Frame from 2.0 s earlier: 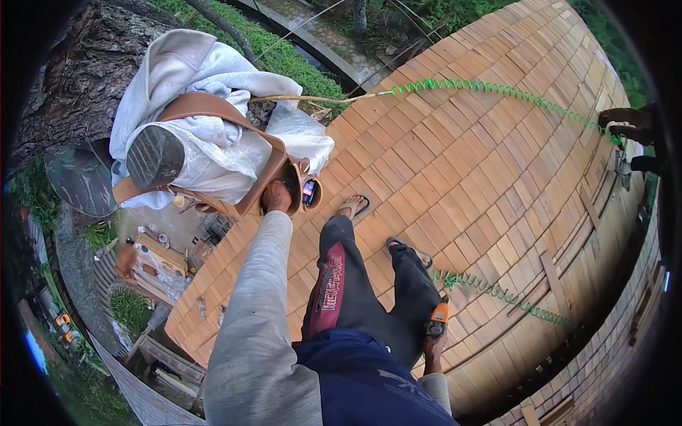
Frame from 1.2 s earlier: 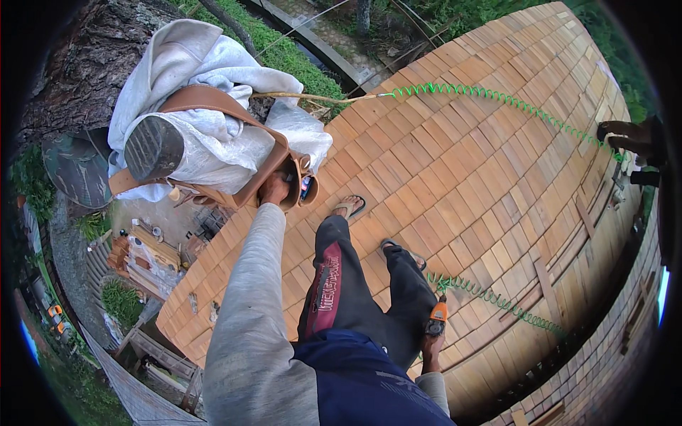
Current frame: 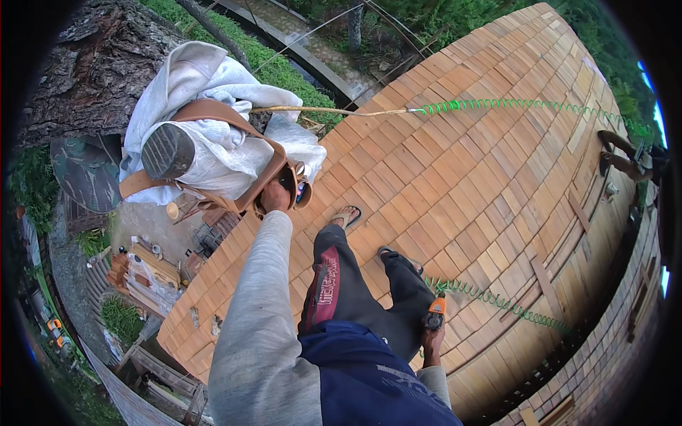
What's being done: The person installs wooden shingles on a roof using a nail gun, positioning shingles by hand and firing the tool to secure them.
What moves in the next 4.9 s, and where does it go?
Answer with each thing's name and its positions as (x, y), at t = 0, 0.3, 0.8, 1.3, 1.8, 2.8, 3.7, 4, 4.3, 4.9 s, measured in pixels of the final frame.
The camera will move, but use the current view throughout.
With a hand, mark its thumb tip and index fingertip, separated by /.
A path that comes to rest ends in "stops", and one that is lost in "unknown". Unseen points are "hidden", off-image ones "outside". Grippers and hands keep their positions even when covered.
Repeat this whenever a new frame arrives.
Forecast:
orange pneumatic nail gun: (435, 312) (435, 317) (429, 316) (427, 317) (432, 308) (430, 309) (503, 296) (495, 282) stops
short gray strip of nails: hidden hidden hidden hidden hidden (263, 200) (443, 243) (465, 238) (415, 234) hidden
left hand: (280, 186)/(278, 185) (289, 180)/(286, 176) (285, 175)/(279, 173) (287, 181)/(283, 181) (274, 176)/(270, 183) (256, 188)/(256, 187) (439, 245)/(443, 230) (462, 247)/(461, 235) (431, 239)/(430, 219) (419, 279)/(408, 256)
right hand: (429, 317)/(437, 307) (430, 321)/(436, 312) (428, 320)/(429, 313) (421, 324)/(432, 312) (423, 317)/(440, 302) (424, 314)/(437, 302) (514, 299)/(502, 293) (514, 287)/(497, 277) (515, 288)/(498, 277) (521, 299)/(507, 283)

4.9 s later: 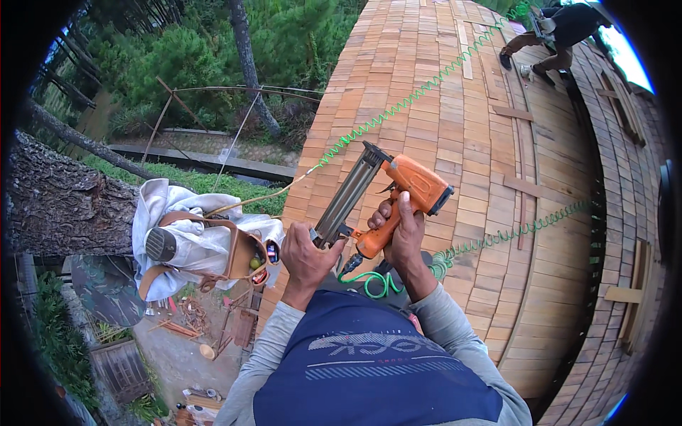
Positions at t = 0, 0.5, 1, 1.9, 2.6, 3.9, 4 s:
orange pneumatic nail gun: (386, 199) (383, 204) (381, 212) (376, 215) (381, 219) (427, 246) (422, 243)
short gray strip of nails: hidden hidden (315, 212) (345, 200) (363, 192) hidden hidden
left hand: (341, 241)/(311, 226) (312, 223)/(309, 217) (315, 205)/(324, 197) (347, 193)/(344, 191) (371, 180)/(356, 171) (257, 262)/(257, 259) (253, 266)/(250, 262)
right hand: (408, 192)/(393, 193) (406, 195)/(394, 197) (400, 205)/(390, 207) (382, 211)/(376, 213) (401, 205)/(390, 209) (455, 228)/(445, 232) (450, 225)/(440, 229)

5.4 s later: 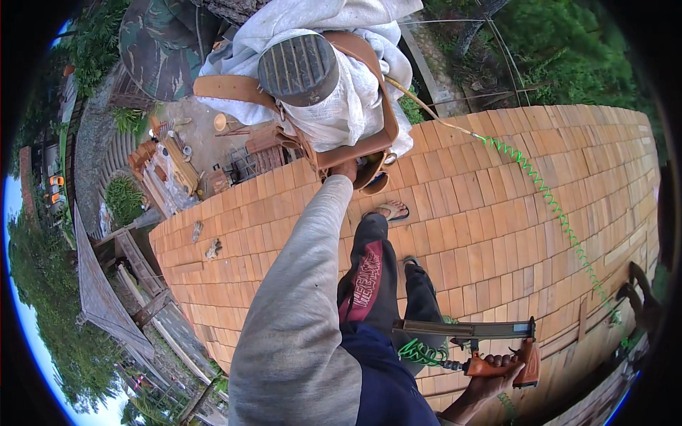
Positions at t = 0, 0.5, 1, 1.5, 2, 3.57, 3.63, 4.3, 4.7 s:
silver strip of nails: hidden hidden hidden (362, 163) (360, 161) hidden hidden (507, 324) (517, 318)
left hand: (353, 151)/(348, 148) (338, 162)/(346, 157) (342, 163)/(344, 157) (360, 166)/(355, 160) (357, 164)/(359, 157) (481, 262)/(483, 253) (496, 282)/(500, 274) (507, 317)/(508, 313) (509, 314)/(507, 310)
right hand: (523, 363)/(516, 353) (513, 368)/(505, 359) (509, 372)/(502, 364) (509, 374)/(502, 364) (509, 373)/(502, 362) (509, 368)/(502, 356) (512, 365)/(504, 353) (506, 364)/(501, 351) (510, 357)/(504, 345)

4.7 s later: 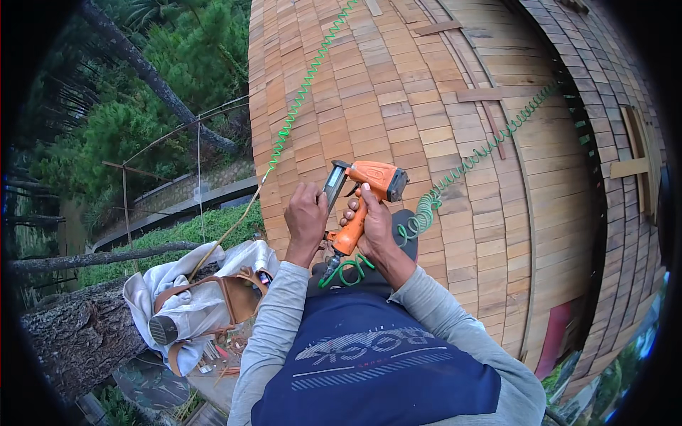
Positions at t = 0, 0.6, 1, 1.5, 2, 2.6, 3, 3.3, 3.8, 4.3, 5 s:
orange pneumatic nail gun: (353, 199) (346, 209) (362, 201) (341, 201) (389, 212) (414, 217) (408, 210) (403, 209) (396, 207) (404, 207) (405, 203)
silver strip of nails: (332, 181) (325, 196) hidden hidden hidden hidden hidden hidden hidden hidden hidden
left hand: (324, 194)/(319, 198) (320, 192)/(310, 194) (233, 296)/(231, 313) (276, 327)/(273, 335) (250, 292)/(250, 291) (260, 288)/(260, 287) (257, 285)/(258, 286) (253, 289)/(254, 289) (251, 302)/(248, 302) (259, 296)/(260, 297) (261, 292)/(260, 293)
right hand: (367, 183)/(358, 191) (365, 189)/(356, 199) (387, 176)/(376, 185) (367, 172)/(357, 184) (415, 182)/(403, 194) (442, 184)/(426, 195) (434, 175)/(420, 188) (428, 174)/(413, 186) (420, 174)/(409, 188) (426, 173)/(412, 185) (425, 168)/(413, 180)

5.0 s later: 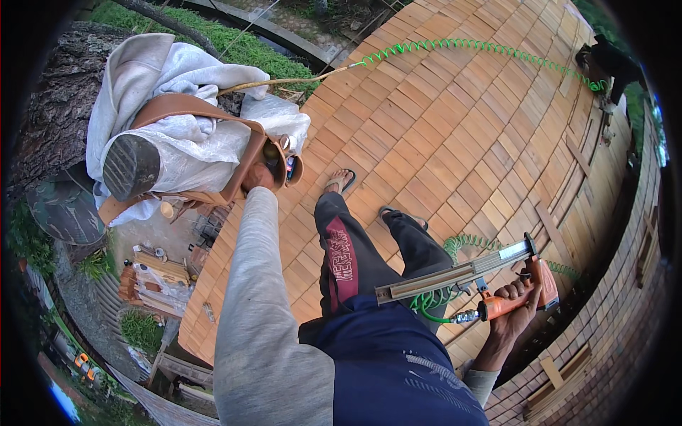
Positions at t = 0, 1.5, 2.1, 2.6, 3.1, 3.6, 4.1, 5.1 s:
orange pneumatic nail gun: (505, 279) (484, 231) (471, 234) (484, 228) (498, 237) (495, 258) (492, 265) (491, 258)
silver strip of nails: hidden (455, 207) (432, 205) hidden hidden hidden hidden hidden
left hand: (264, 169)/(261, 169) (459, 201)/(452, 198) (439, 210)/(428, 189) (461, 216)/(481, 197) (477, 225)/(492, 209) (464, 264)/(485, 234) (435, 310)/(445, 294) (439, 291)/(436, 245)
right hand: (542, 284)/(528, 278) (506, 236)/(491, 229) (495, 237)/(477, 231) (509, 230)/(495, 225) (523, 237)/(507, 233) (518, 258)/(496, 254) (513, 262)/(491, 258) (520, 266)/(498, 262)

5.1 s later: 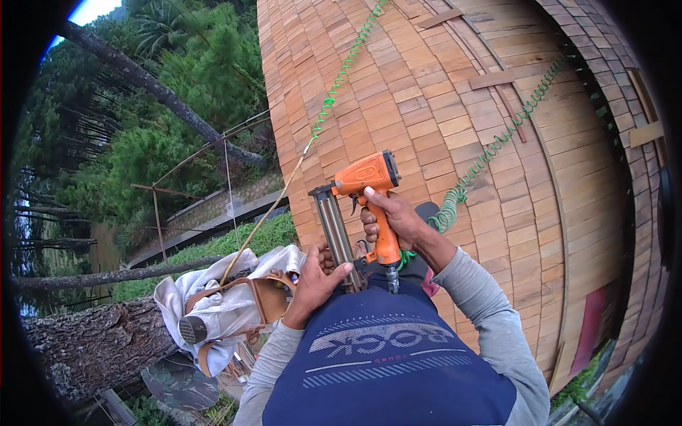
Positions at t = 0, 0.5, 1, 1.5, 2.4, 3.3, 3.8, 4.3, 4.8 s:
orange pneumatic nail gun: (357, 208) (374, 183) (405, 192) (401, 189) (468, 184) (361, 157) (372, 163) (378, 165) (390, 163)
small round green fruit: hidden hidden hidden (256, 289) hidden (298, 306) (322, 327) hidden hidden
left hand: (351, 264)/(333, 242) (350, 230)/(352, 222) (375, 224)/(373, 224) (388, 225)/(384, 233) (286, 270)/(286, 280) (294, 301)/(296, 297) (333, 303)/(336, 303) (342, 310)/(344, 310) (339, 308)/(343, 305)
right hand: (367, 186)/(363, 203) (365, 239)/(409, 169) (387, 251)/(400, 219) (419, 210)/(427, 195) (487, 184)/(483, 184) (377, 147)/(376, 146) (387, 152)/(387, 156) (394, 155)/(392, 160) (407, 154)/(403, 155)

